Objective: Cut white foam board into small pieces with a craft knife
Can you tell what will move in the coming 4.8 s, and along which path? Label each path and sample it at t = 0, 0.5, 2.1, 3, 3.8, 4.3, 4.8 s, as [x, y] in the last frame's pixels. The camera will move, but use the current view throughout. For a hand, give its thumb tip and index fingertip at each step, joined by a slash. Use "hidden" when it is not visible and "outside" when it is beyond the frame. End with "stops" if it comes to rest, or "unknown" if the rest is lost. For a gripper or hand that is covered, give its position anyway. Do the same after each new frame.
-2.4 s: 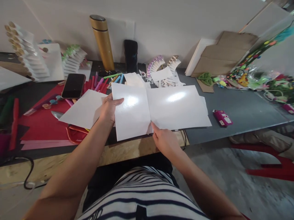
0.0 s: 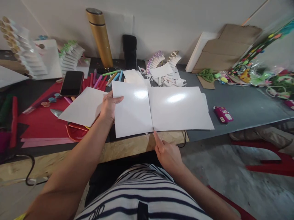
large white foam board: [179, 108] [180, 109] outside outside [10, 72] stops
medium white foam board: [132, 109] [132, 108] [137, 118] [141, 116] [137, 101] [164, 83] [182, 77]
craft knife: [154, 131] [156, 138] [221, 33] [71, 74] [157, 96] [182, 91] [196, 96]
left hand: [125, 98]/[124, 91] [122, 97]/[121, 90] [128, 97]/[128, 92] [127, 96]/[126, 91] [120, 90]/[120, 88] [125, 92]/[127, 89] [147, 125]/[144, 119]
right hand: [158, 146]/[154, 132] [161, 149]/[158, 136] [199, 32]/[200, 39] [56, 74]/[62, 74] [150, 101]/[158, 106] [171, 92]/[180, 102] [184, 98]/[187, 107]

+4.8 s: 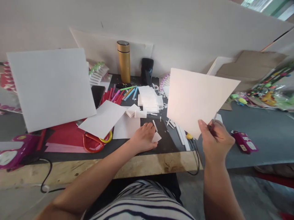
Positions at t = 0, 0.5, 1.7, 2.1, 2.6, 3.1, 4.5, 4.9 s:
medium white foam board: [198, 101] [153, 140] [162, 146] [161, 145] [160, 139] [162, 130] [160, 138] [160, 130]
craft knife: [213, 123] [172, 166] [166, 163] [167, 161] [163, 155] [164, 145] [162, 157] [166, 144]
small white foam rectangle: [156, 137] [113, 117] [140, 127] [130, 118] [136, 129] [138, 128] [128, 125] [133, 128]
left hand: [157, 143]/[154, 136] [117, 122]/[116, 114] [139, 130]/[144, 124] [131, 124]/[133, 114] [137, 133]/[140, 124] [139, 133]/[142, 125] [131, 130]/[130, 118] [134, 131]/[136, 123]
right hand: [199, 123]/[202, 132] [179, 157]/[169, 150] [177, 160]/[169, 153] [176, 159]/[170, 151] [173, 155]/[167, 147] [173, 145]/[169, 138] [172, 154]/[166, 146] [171, 147]/[166, 140]

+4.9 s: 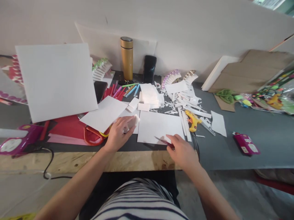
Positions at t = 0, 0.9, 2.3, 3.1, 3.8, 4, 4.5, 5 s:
medium white foam board: [160, 128] [163, 136] stops
craft knife: [164, 142] [159, 114] [166, 111] [155, 118] stops
small white foam rectangle: [132, 123] [137, 106] [146, 120] stops
left hand: [134, 126]/[136, 118] [140, 109]/[137, 98] [149, 124]/[151, 116] [148, 127]/[149, 117] [141, 119]/[145, 121] [141, 119]/[145, 121] [136, 116]/[143, 115] [145, 122]/[144, 119]
right hand: [170, 144]/[166, 137] [157, 114]/[160, 117] [164, 110]/[165, 115] [152, 123]/[151, 120] [152, 124]/[151, 120] [152, 124]/[150, 119] [152, 124]/[152, 123] [152, 124]/[152, 123]

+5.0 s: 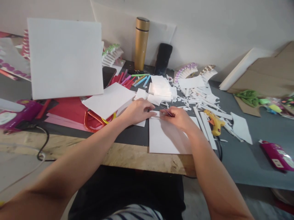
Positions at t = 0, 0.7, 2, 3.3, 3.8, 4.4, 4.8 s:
craft knife: [166, 112] [168, 110] [170, 111] [169, 112] [173, 110] [174, 108] [174, 107]
small white foam rectangle: [155, 114] [158, 114] [155, 113] [158, 113] [164, 109] [166, 108] [166, 107]
rectangular white foam sheet: [109, 100] [109, 100] [114, 97] [139, 135] [142, 135] [147, 130] [147, 130]
left hand: [154, 113]/[153, 111] [153, 117]/[154, 114] [123, 108]/[111, 92] [142, 156]/[142, 121] [146, 164]/[154, 132] [164, 164]/[157, 127] [161, 146]/[162, 116]
right hand: [162, 117]/[161, 116] [164, 118]/[161, 109] [162, 116]/[168, 119] [164, 116]/[166, 118] [167, 115]/[172, 114] [169, 113]/[172, 113] [169, 113]/[172, 112]

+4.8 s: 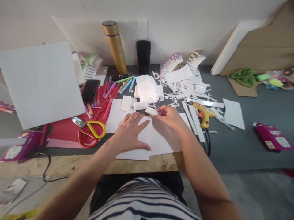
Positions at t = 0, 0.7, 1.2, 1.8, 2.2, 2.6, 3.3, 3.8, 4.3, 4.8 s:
craft knife: [159, 109] [158, 110] [153, 111] [151, 113] [150, 113] [151, 113] [151, 113] [157, 110] [156, 113] [156, 113]
small white foam rectangle: [151, 111] [148, 113] [143, 114] stops
rectangular white foam sheet: [134, 138] [134, 141] [133, 143] [134, 143] [134, 144] [134, 143] [138, 143] stops
left hand: [150, 150]/[148, 121] [148, 142]/[146, 123] [146, 142]/[146, 127] [145, 141]/[146, 127] [145, 140]/[144, 125] [146, 140]/[144, 126] [151, 139]/[149, 125] stops
right hand: [155, 116]/[158, 114] [153, 117]/[155, 114] [148, 116]/[146, 112] [148, 116]/[144, 113] [148, 116]/[144, 112] [148, 116]/[145, 112] [148, 116]/[147, 114] [153, 116]/[147, 111] [154, 120]/[147, 113] [154, 120]/[146, 113]

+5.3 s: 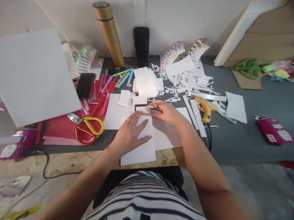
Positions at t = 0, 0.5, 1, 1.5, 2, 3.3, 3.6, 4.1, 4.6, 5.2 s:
small white foam rectangle: [142, 110] [142, 110] [143, 110] [143, 110] [143, 109] [166, 102] stops
rectangular white foam sheet: [138, 139] [138, 139] [138, 139] [138, 139] [137, 139] [137, 139] [137, 139] [138, 138] [138, 136] [138, 132]
left hand: [150, 136]/[148, 121] [149, 135]/[148, 121] [149, 133]/[148, 121] [149, 133]/[147, 120] [149, 133]/[148, 121] [158, 145]/[147, 121] [159, 164]/[149, 124] [155, 162]/[150, 125] [155, 158]/[150, 123] [156, 155]/[149, 120]
right hand: [154, 115]/[146, 108] [154, 115]/[146, 108] [153, 115]/[146, 108] [154, 115]/[146, 108] [151, 112]/[146, 106] [157, 116]/[156, 112] stops

